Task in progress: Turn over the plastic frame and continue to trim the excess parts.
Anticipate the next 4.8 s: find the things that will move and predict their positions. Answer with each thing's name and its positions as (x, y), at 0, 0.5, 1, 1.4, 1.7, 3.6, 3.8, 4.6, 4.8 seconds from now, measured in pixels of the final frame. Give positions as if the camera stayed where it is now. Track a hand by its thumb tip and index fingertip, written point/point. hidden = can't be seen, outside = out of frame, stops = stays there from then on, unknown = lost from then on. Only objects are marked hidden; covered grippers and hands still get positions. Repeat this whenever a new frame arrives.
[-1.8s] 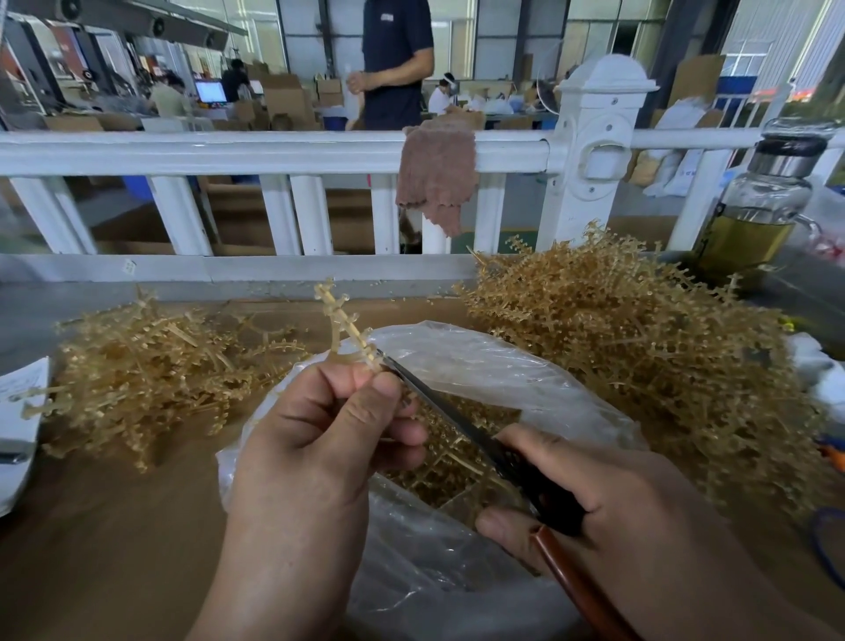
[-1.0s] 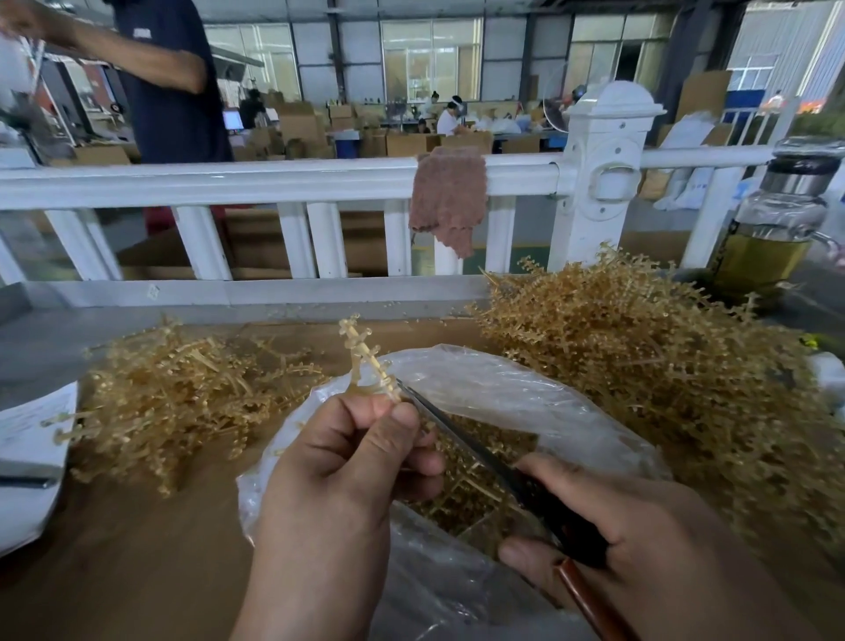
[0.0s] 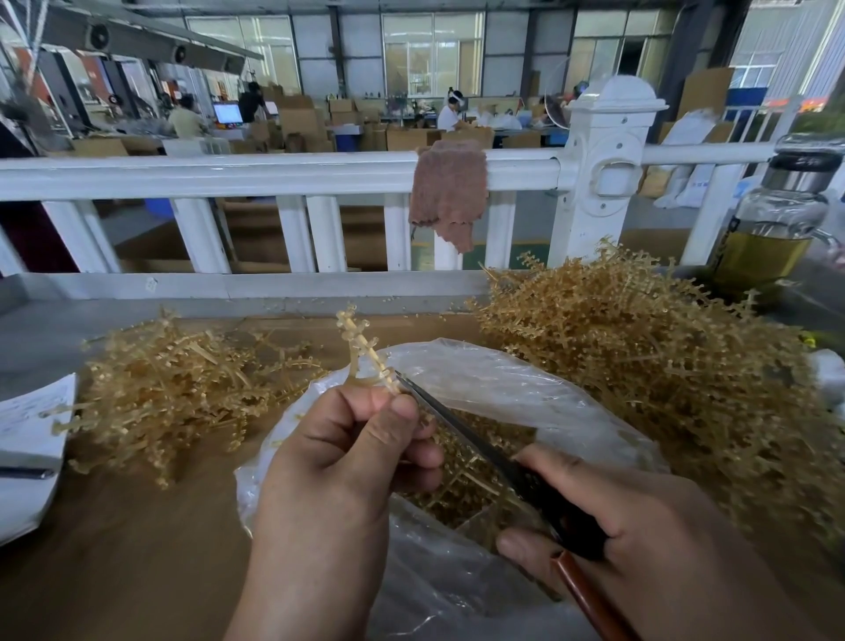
red-handled scissors: (526, 484) (529, 488) (545, 475) (565, 422) (516, 400) (578, 472) (567, 479) (553, 473) (562, 477)
amber plastic sprue frame: (389, 383) (388, 384) (382, 385) (457, 412) (453, 410) (431, 411) (429, 416) (413, 411) (423, 409)
left hand: (441, 413)/(411, 428) (408, 403)/(413, 421) (400, 406)/(412, 415) (471, 420)/(467, 464) (462, 433)/(490, 470) (441, 430)/(405, 440) (431, 419)/(421, 421) (435, 444)/(421, 427) (454, 444)/(416, 417)
right hand: (500, 559)/(485, 433) (508, 562)/(517, 420) (523, 557)/(490, 432) (492, 476)/(499, 376) (462, 455)/(447, 396) (559, 569)/(514, 414) (547, 570)/(511, 428) (558, 586)/(500, 439) (589, 597)/(520, 431)

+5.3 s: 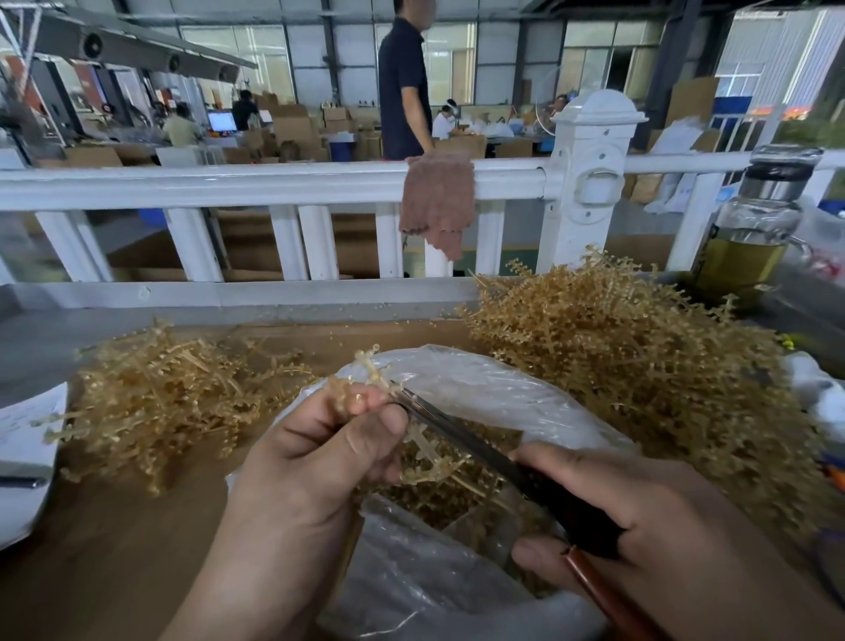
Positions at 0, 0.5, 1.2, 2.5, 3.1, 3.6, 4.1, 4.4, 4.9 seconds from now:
red-handled scissors: (531, 482) (529, 484) (527, 485) (517, 484) stops
left hand: (410, 437)/(389, 436) (422, 434)/(390, 431) (416, 437)/(398, 416) (390, 411)/(388, 417) (391, 416)/(392, 409) (407, 413)/(388, 417) (379, 412)/(382, 406) (380, 411)/(389, 417) (382, 402)/(383, 402)
right hand: (524, 572)/(484, 455) (512, 559)/(489, 434) (512, 571)/(483, 450) (499, 554)/(487, 455) (499, 563)/(485, 446) (498, 560)/(492, 427) (494, 562)/(478, 479) (499, 576)/(475, 470) (510, 585)/(480, 465)

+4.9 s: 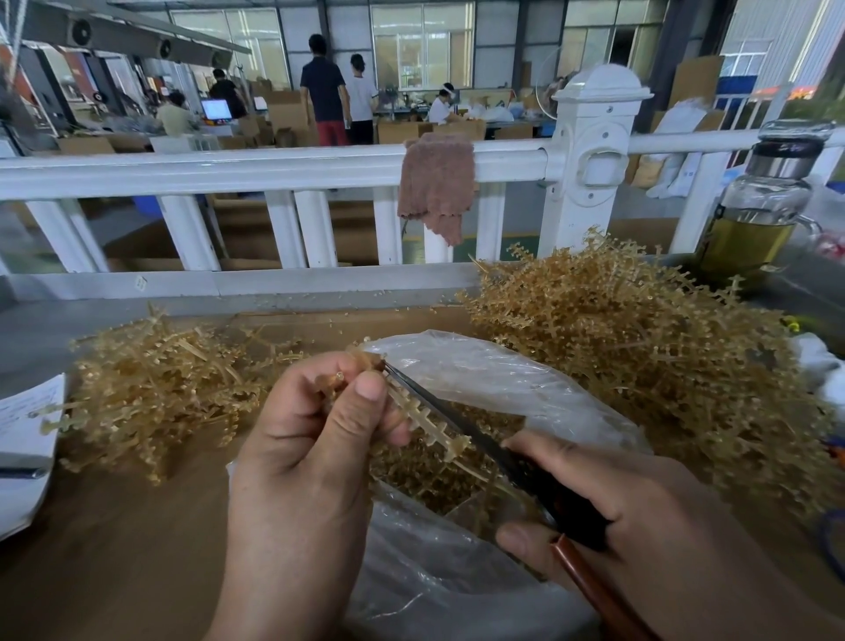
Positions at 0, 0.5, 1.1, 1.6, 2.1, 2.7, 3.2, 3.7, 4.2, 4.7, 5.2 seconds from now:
red-handled scissors: (519, 469) (524, 467) (525, 471) (524, 472) (526, 472) (525, 470) (530, 471) (526, 475) (540, 459) (560, 377) (586, 379)
amber plastic sprue frame: (408, 407) (427, 422) (427, 425) (426, 419) (423, 423) (426, 427) (431, 428) (425, 429) (449, 441) (459, 432) (472, 421)
left hand: (383, 385)/(384, 384) (402, 405)/(403, 409) (397, 401)/(399, 411) (397, 400)/(399, 402) (380, 390)/(398, 399) (391, 394)/(409, 404) (395, 396)/(409, 401) (405, 393)/(403, 397) (432, 409)/(433, 434) (508, 525)/(505, 406) (496, 480)/(474, 432)
right hand: (517, 567)/(484, 447) (515, 568)/(484, 457) (502, 546)/(487, 421) (512, 571)/(485, 467) (524, 578)/(482, 449) (511, 554)/(482, 452) (509, 546)/(496, 425) (517, 558)/(500, 420) (462, 545)/(468, 412) (498, 443)/(496, 339) (522, 456)/(528, 391)

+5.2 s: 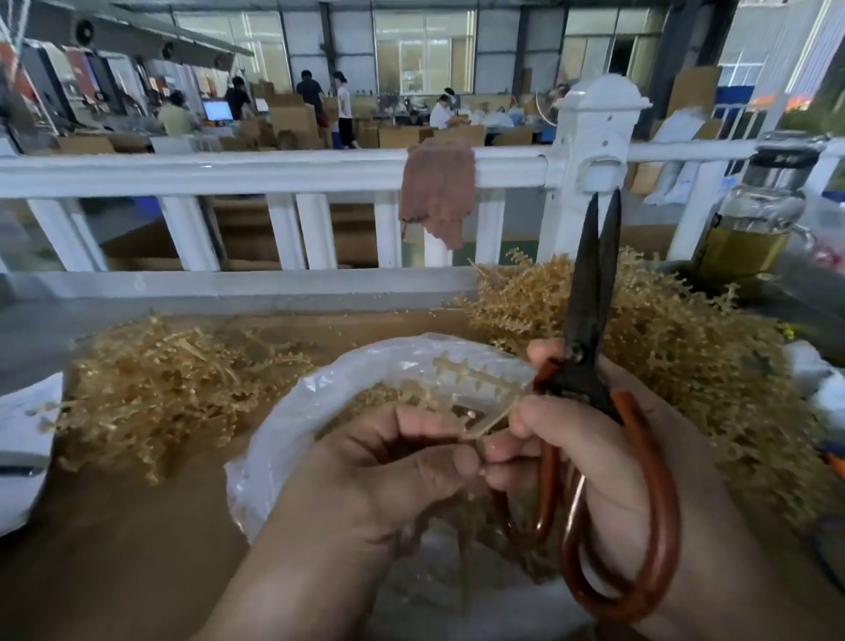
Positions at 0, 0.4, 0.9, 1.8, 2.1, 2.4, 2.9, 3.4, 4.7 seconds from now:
red-handled scissors: (581, 390) (568, 409) (578, 413) (564, 436) (551, 437) (528, 465) (507, 474) (509, 462) (518, 461)
amber plastic sprue frame: (469, 430) (461, 445) (444, 434) (395, 412) (364, 396) stops
left hand: (491, 490)/(470, 441) (474, 471)/(473, 436) (437, 449)/(445, 419) (428, 437)/(441, 423) (409, 409)/(395, 413) (385, 397)/(386, 403) (379, 397)/(393, 395) (384, 402)/(392, 409) (376, 393)/(397, 419)
right hand: (517, 466)/(524, 401) (505, 440)/(514, 371) (510, 434)/(532, 358) (498, 471)/(500, 383) (521, 472)/(485, 399) (500, 524)/(475, 435) (492, 559)/(472, 431) (478, 534)/(478, 426) (499, 525)/(477, 429)

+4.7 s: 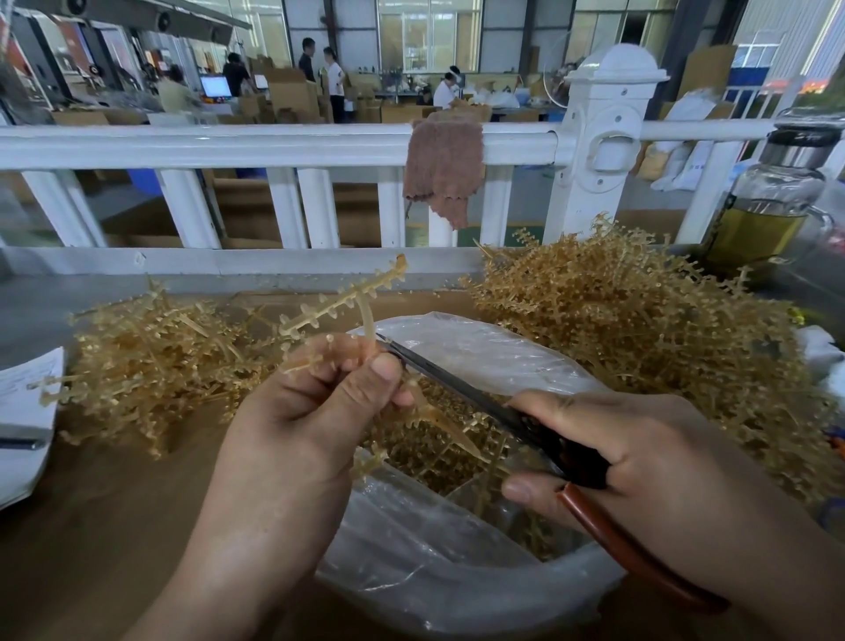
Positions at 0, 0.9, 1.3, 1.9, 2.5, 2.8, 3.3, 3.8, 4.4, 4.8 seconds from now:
amber plastic sprue frame: (371, 359) (370, 362) (378, 369) (376, 365) (377, 369) (376, 370) (385, 377) (392, 379) stops
left hand: (387, 359)/(406, 388) (387, 369)/(394, 390) (375, 358)/(402, 399) (387, 372)/(365, 385) (382, 360)/(363, 379) (368, 357)/(361, 379) (377, 371)/(372, 373) (385, 369)/(378, 385) (408, 364)/(378, 395) (381, 366)/(376, 392)
right hand: (512, 493)/(488, 399) (511, 498)/(490, 421) (522, 515)/(476, 432) (489, 516)/(476, 440) (512, 508)/(483, 418) (508, 504)/(482, 408) (499, 486)/(498, 408) (503, 484)/(493, 409) (510, 485)/(501, 429) (519, 489)/(498, 431)

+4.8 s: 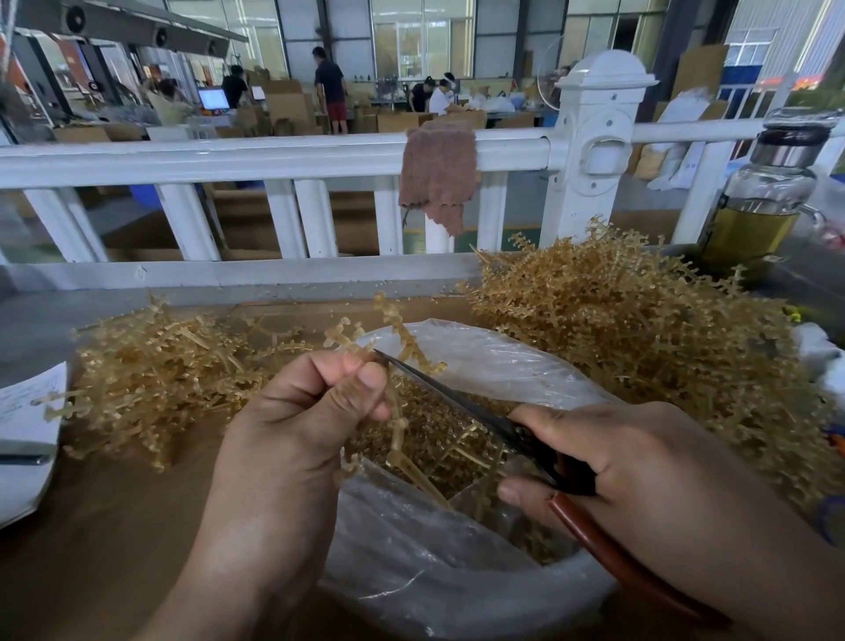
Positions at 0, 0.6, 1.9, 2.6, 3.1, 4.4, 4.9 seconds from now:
amber plastic sprue frame: (388, 389) (383, 392) (388, 399) (391, 400) (392, 400) (393, 410) (397, 411)
left hand: (376, 375)/(372, 401) (362, 358)/(377, 403) (376, 365)/(388, 411) (377, 362)/(389, 408) (375, 365)/(388, 404) (376, 367)/(386, 396) (377, 366)/(390, 402)
right hand: (513, 493)/(494, 436) (496, 508)/(482, 415) (496, 495)/(489, 417) (503, 488)/(496, 427) (507, 489)/(489, 425) (492, 505)/(480, 420) (495, 494)/(494, 418)

